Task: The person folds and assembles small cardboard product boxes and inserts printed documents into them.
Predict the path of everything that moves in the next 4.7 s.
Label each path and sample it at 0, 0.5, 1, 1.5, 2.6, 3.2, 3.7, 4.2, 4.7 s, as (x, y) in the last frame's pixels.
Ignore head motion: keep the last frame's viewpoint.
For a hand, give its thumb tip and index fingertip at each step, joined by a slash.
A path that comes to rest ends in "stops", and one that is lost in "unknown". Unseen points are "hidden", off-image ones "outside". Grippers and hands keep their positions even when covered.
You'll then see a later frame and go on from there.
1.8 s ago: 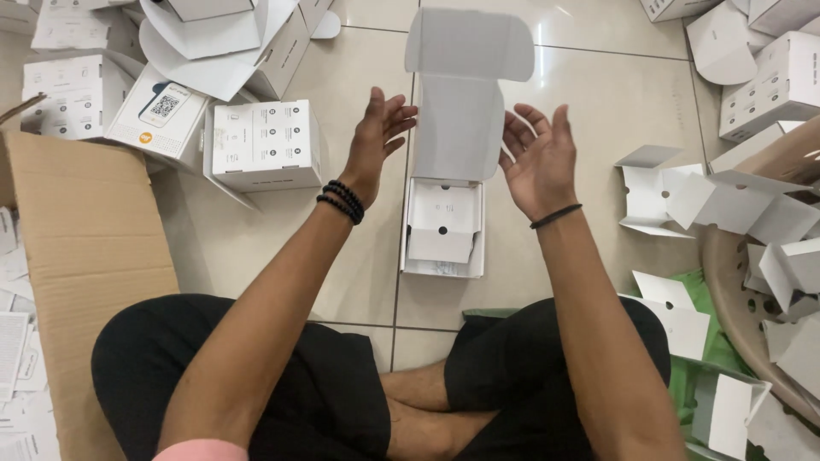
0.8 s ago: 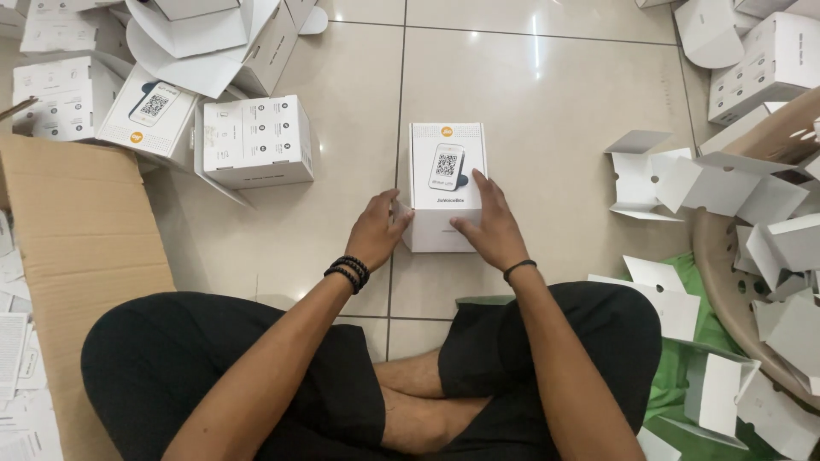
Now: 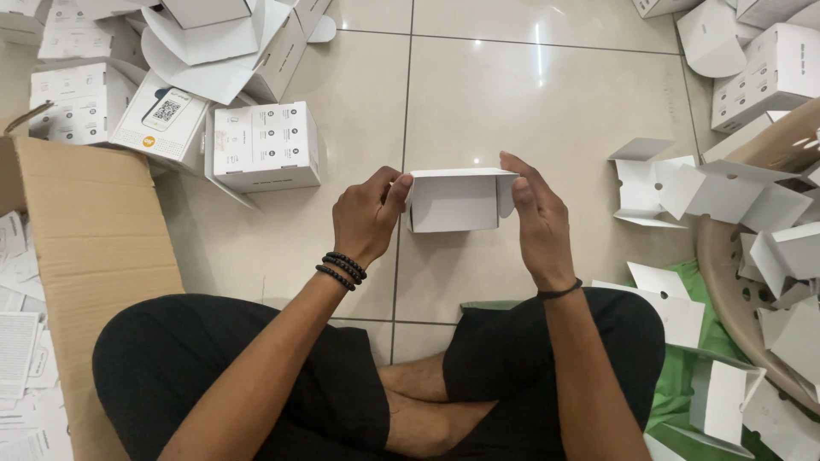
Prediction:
white product box with QR print: (455, 201) (454, 205) (457, 209) (459, 216) (451, 186) (455, 168) hidden hidden hidden
left hand: (408, 174)/(404, 192) (404, 170)/(414, 177) (411, 176)/(417, 177) (420, 181)/(424, 188) (415, 185)/(392, 157) (390, 232)/(378, 171) (385, 246)/(389, 169) (399, 209)/(392, 178) (593, 130)/(588, 112)
right hand: (518, 176)/(506, 156) (529, 177)/(504, 160) (521, 179)/(502, 166) (514, 183)/(509, 165) (477, 188)/(499, 156) (433, 232)/(439, 213) (439, 74)/(446, 28) (521, 172)/(533, 138) (625, 126)/(631, 118)

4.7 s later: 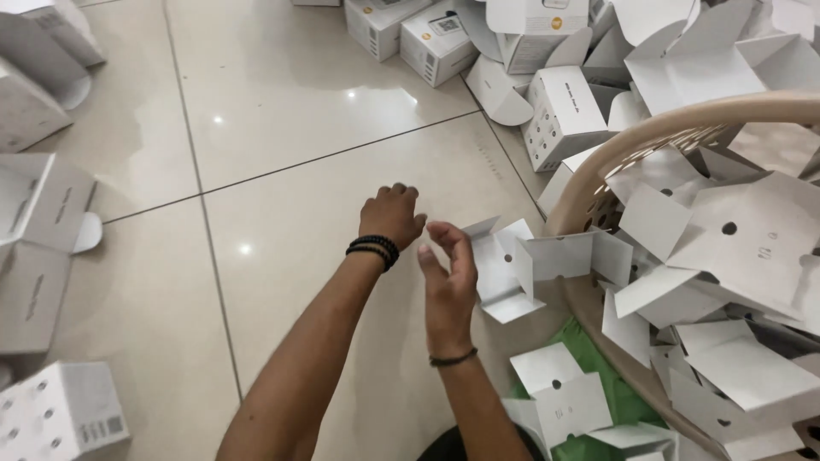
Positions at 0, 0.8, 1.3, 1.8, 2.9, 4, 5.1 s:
white product box with QR print: (439, 44) (439, 45) (383, 200) (384, 221) (214, 340) (269, 369) (252, 416)
left hand: (422, 220)/(411, 201) (461, 98)/(442, 44) (321, 270)/(338, 231) (289, 381)/(276, 355) (126, 410)/(193, 360) (209, 384)/(225, 350) (210, 426)/(211, 417)
right hand: (424, 249)/(431, 230) (412, 252)/(408, 247) (423, 240)/(421, 231) (384, 290)/(394, 240) (328, 383)/(326, 333) (303, 447)/(282, 430) (216, 421)/(215, 405)

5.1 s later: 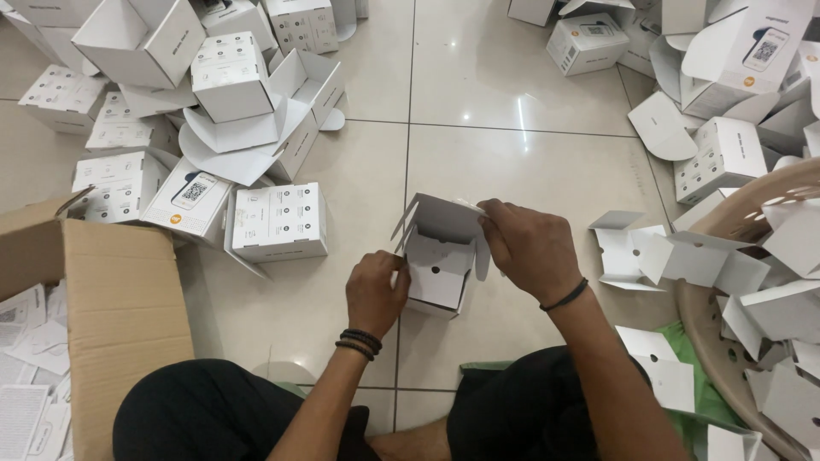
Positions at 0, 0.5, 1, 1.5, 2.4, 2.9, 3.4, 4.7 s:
white product box with QR print: (437, 266) (443, 279) (442, 284) (438, 289) (440, 295) (447, 295) (444, 297) (439, 296)
white cardboard insert with finger hole: (438, 269) (446, 278) (443, 286) (435, 293) (439, 285) (446, 283) (438, 294) (446, 301)
left hand: (400, 266)/(398, 263) (426, 303)/(436, 283) (427, 312)/(431, 304) (406, 301)/(398, 281) (412, 308)/(406, 289) (414, 309)/(408, 291) (404, 304)/(409, 272) (437, 340)/(446, 285)
right hand: (483, 219)/(481, 213) (488, 209)/(487, 192) (501, 165)/(493, 128) (430, 328)/(419, 269) (441, 304)/(437, 264) (449, 295)/(445, 260) (441, 323)/(434, 285) (459, 318)/(457, 279)

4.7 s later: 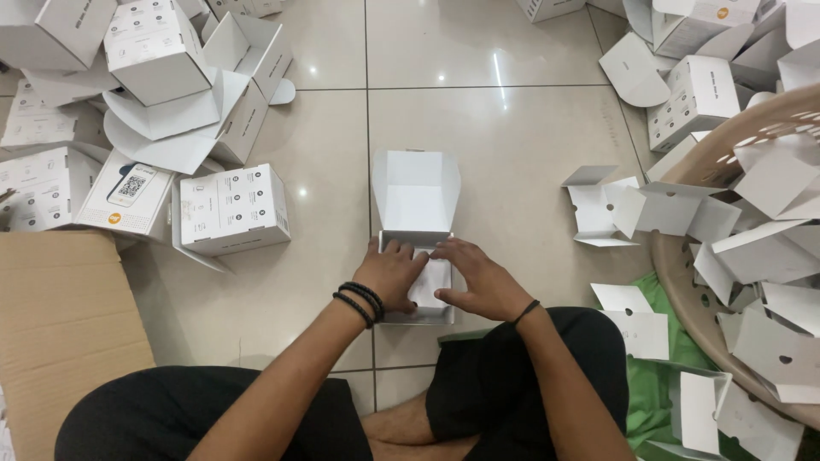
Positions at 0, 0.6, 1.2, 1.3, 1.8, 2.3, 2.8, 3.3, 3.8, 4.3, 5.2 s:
white cardboard insert with finger hole: (424, 277) (419, 255) (408, 255) (403, 260) (400, 269) stops
small white printed paper packet: hidden hidden hidden hidden hidden hidden hidden hidden outside (325, 278) (387, 280)
left hand: (417, 318)/(424, 259) (403, 266)/(412, 245) (394, 264)/(398, 246) (385, 277)/(392, 247) (76, 430)/(74, 387) outside outside outside outside (274, 307)/(277, 304) (99, 329)/(69, 303)
right hand: (438, 295)/(434, 253) (443, 295)/(427, 236) (446, 283)/(423, 240) (429, 278)/(415, 236) (197, 344)/(172, 327) outside outside outside (56, 424)/(47, 410) (292, 308)/(296, 295) (444, 205)/(447, 196)

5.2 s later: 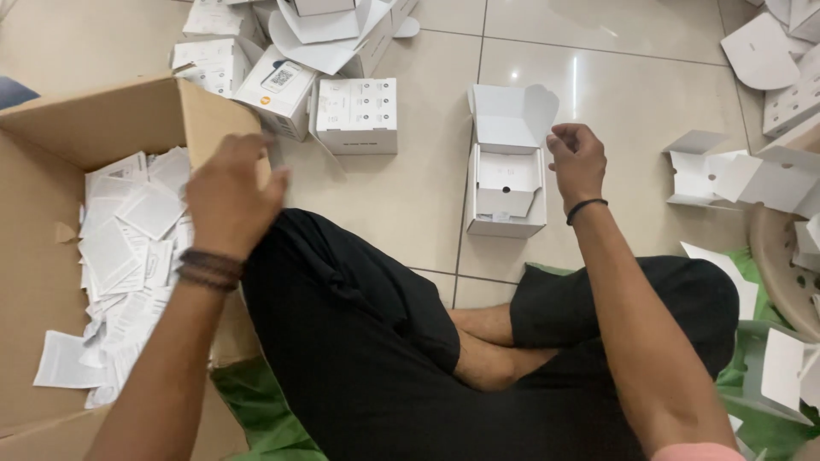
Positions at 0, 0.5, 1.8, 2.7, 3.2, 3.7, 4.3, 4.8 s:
white product box with QR print: (506, 188) (495, 186) (498, 175) (502, 146) (498, 151) (493, 159) (495, 151) (498, 138)
small white printed paper packet: (476, 208) (490, 220) hidden hidden hidden hidden hidden hidden
left hand: (286, 170)/(270, 144) (466, 94)/(457, 108) (474, 109)/(478, 116) (462, 132)/(457, 161) (461, 133)/(456, 142) (467, 119)/(454, 91) (449, 175)/(458, 151) (436, 187)/(426, 143)
right hand: (550, 138)/(553, 133) (561, 105)/(535, 120) (603, 119)/(560, 114) (560, 146)/(543, 143) (564, 137)/(541, 132) (565, 132)/(563, 112) (515, 188)/(539, 137) (485, 202)/(489, 190)

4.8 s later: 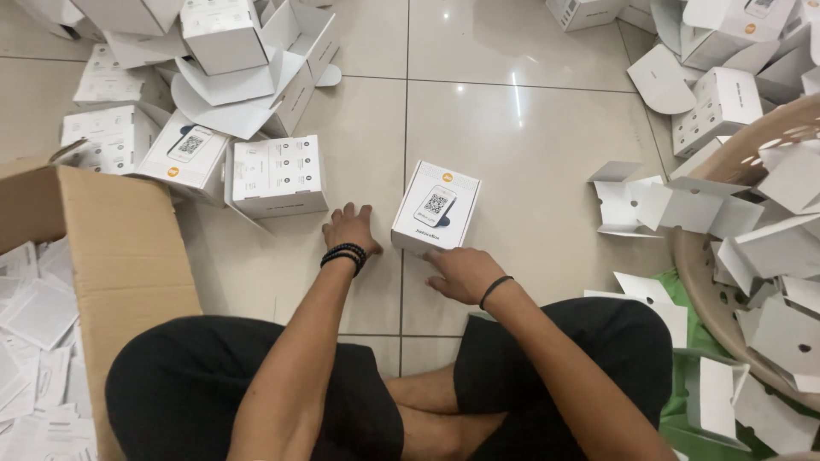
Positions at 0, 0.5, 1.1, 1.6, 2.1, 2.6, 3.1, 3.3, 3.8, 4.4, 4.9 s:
white product box with QR print: (436, 209) (437, 70) hidden hidden hidden hidden hidden hidden hidden hidden hidden
empty white product box with open lid: (715, 111) (715, 111) (715, 111) (715, 111) (715, 111) (632, 136) (403, 195) (379, 238) (431, 279) (415, 289) (370, 354)
left hand: (381, 254)/(367, 207) (385, 273)/(377, 200) (376, 272)/(371, 202) (495, 173)/(490, 152) (706, 144)/(754, 121) (666, 148)/(692, 125) (427, 220)/(425, 155) (418, 272)/(420, 233) (477, 326)/(463, 267) (428, 299)/(410, 250) (55, 345)/(33, 312)
right hand: (430, 278)/(433, 261) (424, 150)/(436, 102) (446, 202)/(450, 172) (547, 162)/(565, 152) (682, 135)/(680, 130) (701, 146)/(700, 140) (454, 168)/(462, 147) (417, 206)/(430, 187) (457, 239)/(459, 230) (443, 254)/(455, 227) (105, 374)/(97, 349)

